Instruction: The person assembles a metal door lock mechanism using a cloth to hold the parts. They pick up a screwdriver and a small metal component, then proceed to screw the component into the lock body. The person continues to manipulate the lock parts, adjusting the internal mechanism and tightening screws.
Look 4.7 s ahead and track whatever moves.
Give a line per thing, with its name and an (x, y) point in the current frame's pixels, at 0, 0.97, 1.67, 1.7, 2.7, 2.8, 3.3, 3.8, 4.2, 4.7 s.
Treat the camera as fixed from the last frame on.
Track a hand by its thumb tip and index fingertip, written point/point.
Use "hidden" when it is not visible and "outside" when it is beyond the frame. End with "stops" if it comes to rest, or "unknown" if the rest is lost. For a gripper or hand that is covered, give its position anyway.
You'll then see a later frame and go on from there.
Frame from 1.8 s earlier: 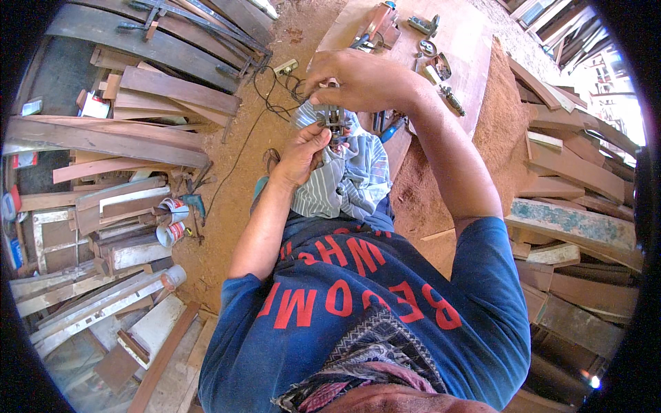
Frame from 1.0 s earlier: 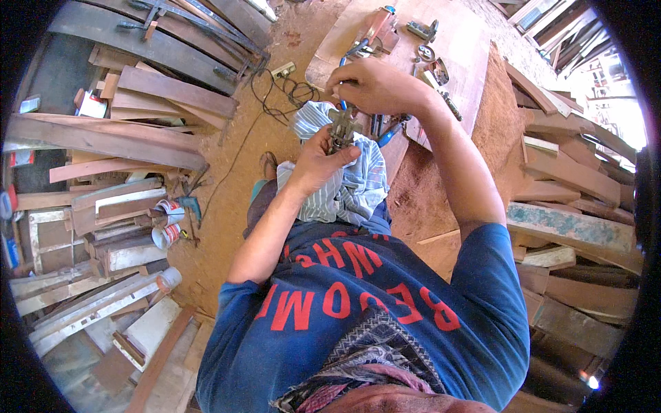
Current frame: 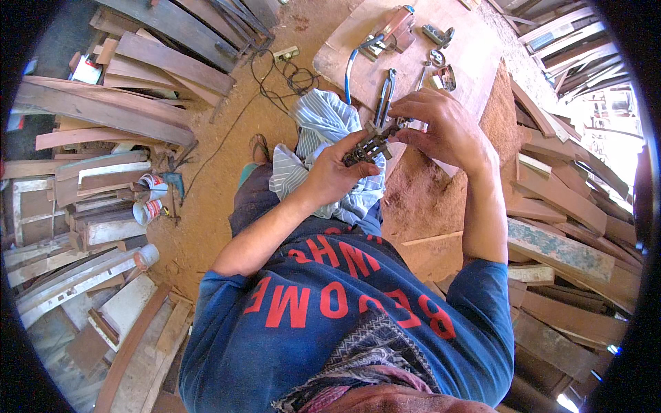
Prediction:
small metal clamp-like mechanism with T-handle screw: (371, 146) (377, 153) (376, 159) (376, 159) (363, 153) (362, 154) (355, 169) (357, 183) (363, 170) (362, 168)
left hand: (380, 173)/(373, 137) (388, 175)/(374, 152) (394, 185)/(379, 154) (394, 184)/(378, 154) (381, 170)/(365, 153) (378, 172)/(362, 154) (369, 195)/(370, 160) (378, 203)/(372, 176) (380, 193)/(374, 168) (370, 193)/(368, 171)
right hand: (402, 136)/(398, 114) (399, 150)/(398, 131) (397, 160)/(404, 150) (397, 160)/(404, 150) (396, 177)/(390, 146) (401, 185)/(387, 159) (395, 193)/(383, 172) (373, 181)/(380, 165) (366, 153)/(353, 124) (385, 180)/(374, 142)

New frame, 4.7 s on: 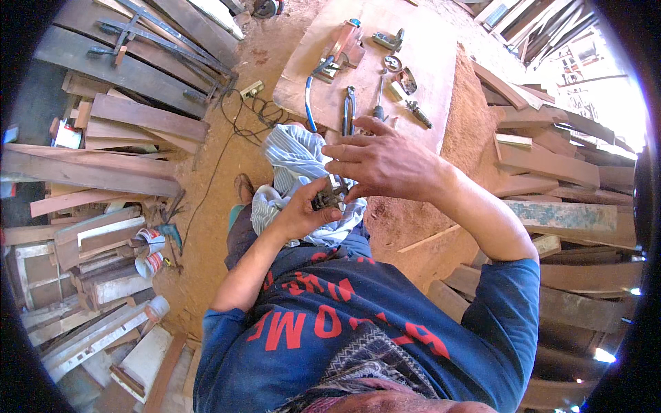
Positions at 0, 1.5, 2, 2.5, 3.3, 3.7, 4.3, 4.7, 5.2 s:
small metal clamp-like mechanism with T-handle screw: (333, 193) (336, 195) (335, 196) (325, 191) (329, 191) (322, 188) (324, 184) (326, 183) (335, 164)
left hand: (344, 215)/(339, 194) (354, 213)/(341, 192) (352, 215)/(340, 191) (346, 203)/(331, 186) (350, 211)/(337, 188) (343, 198)/(332, 183) (344, 198)/(331, 181) (347, 206)/(334, 175) (326, 187)/(318, 152)
right hand: (352, 202)/(335, 168) (332, 166)/(330, 152) (355, 196)/(339, 166) (346, 210)/(342, 180) (327, 155)/(336, 152) (361, 213)/(359, 199) (339, 156)/(346, 161) (335, 174)/(333, 165) (351, 149)/(345, 154)

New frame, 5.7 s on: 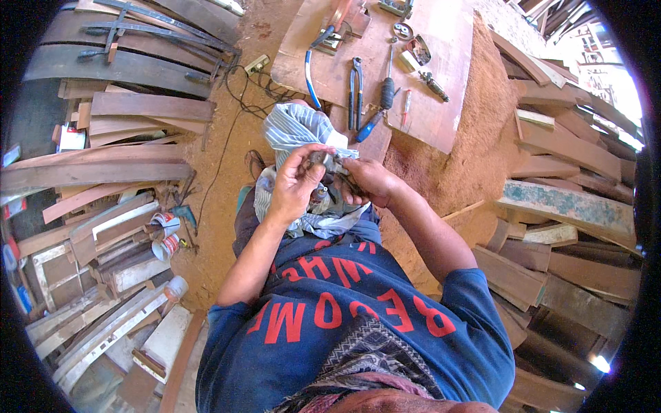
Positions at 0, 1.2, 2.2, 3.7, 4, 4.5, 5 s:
small metal clamp-like mechanism with T-handle screw: (335, 170) (332, 162) (333, 157) (322, 155) stops
left hand: (323, 166)/(321, 144) (320, 158)/(321, 146) (321, 157)/(321, 145) (309, 155)/(319, 155) (310, 156)/(318, 156) stops
right hand: (339, 157)/(337, 182) (358, 153)/(338, 145) (356, 154)/(340, 142) (334, 133)/(322, 125) (356, 163)/(341, 152) (360, 163)/(343, 151) (362, 160)/(344, 153)

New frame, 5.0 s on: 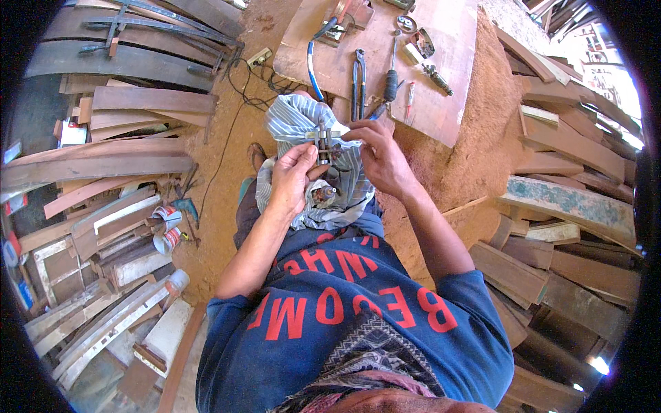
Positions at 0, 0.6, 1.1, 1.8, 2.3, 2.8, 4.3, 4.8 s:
small metal clamp-like mechanism with T-handle screw: (323, 144) (324, 144) (323, 144) (317, 143) (319, 143) (316, 145) (318, 157) (328, 154)
left hand: (311, 149)/(317, 149) (312, 150)/(316, 147) (310, 150)/(315, 147) (310, 149)/(311, 142) (316, 154)/(311, 140) (317, 148)/(309, 141) (339, 163)/(336, 149) (319, 147)/(324, 142)
right hand: (366, 152)/(347, 143) (366, 153)/(346, 147) (365, 156)/(346, 147) (347, 154)/(343, 147) (334, 157)/(335, 148) (337, 158)/(336, 143) (298, 150)/(296, 140) (342, 128)/(343, 122)

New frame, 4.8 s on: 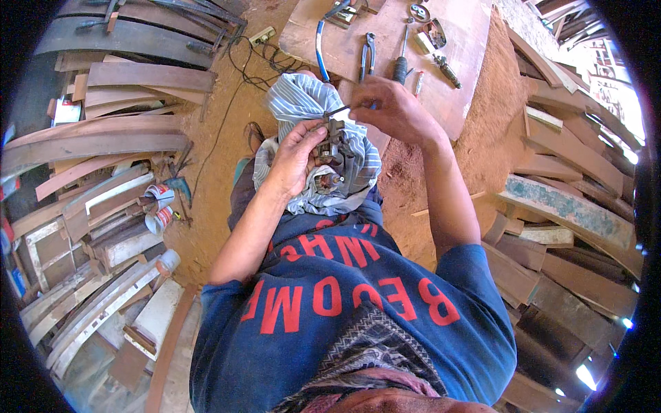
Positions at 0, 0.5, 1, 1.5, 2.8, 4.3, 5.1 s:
small metal clamp-like mechanism with T-handle screw: (333, 137) (339, 138) (342, 138) stops
left hand: (324, 129)/(329, 125) (334, 137)/(340, 127) (336, 142)/(340, 128) (337, 141)/(345, 122) (339, 144)/(341, 129) (338, 145)/(338, 129) (336, 142)/(336, 126)
right hand: (351, 111)/(351, 105) (338, 87)/(330, 110) (350, 93)/(341, 106) (344, 109)/(332, 111) (352, 90)/(335, 100) (364, 81)/(336, 101) (363, 85)/(343, 91)

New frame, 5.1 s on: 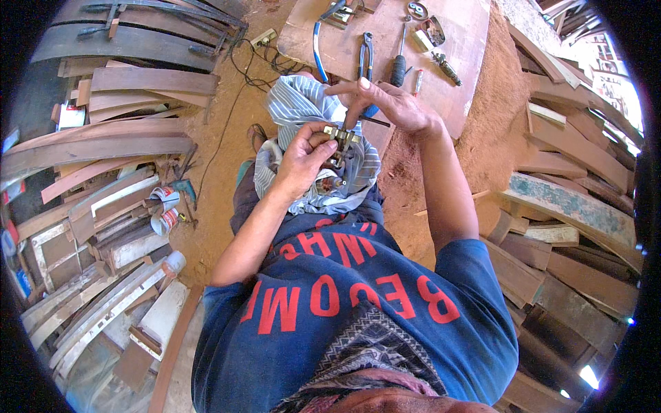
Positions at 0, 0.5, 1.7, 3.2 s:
small metal clamp-like mechanism with T-handle screw: (342, 139) (329, 130) (331, 128) (394, 32)
left hand: (334, 143)/(333, 127) (324, 131)/(317, 126) (326, 135)/(321, 125) (325, 137)/(322, 111)
right hand: (356, 85)/(338, 92) (337, 156)/(330, 135) (344, 134)/(346, 130) (370, 104)/(378, 68)

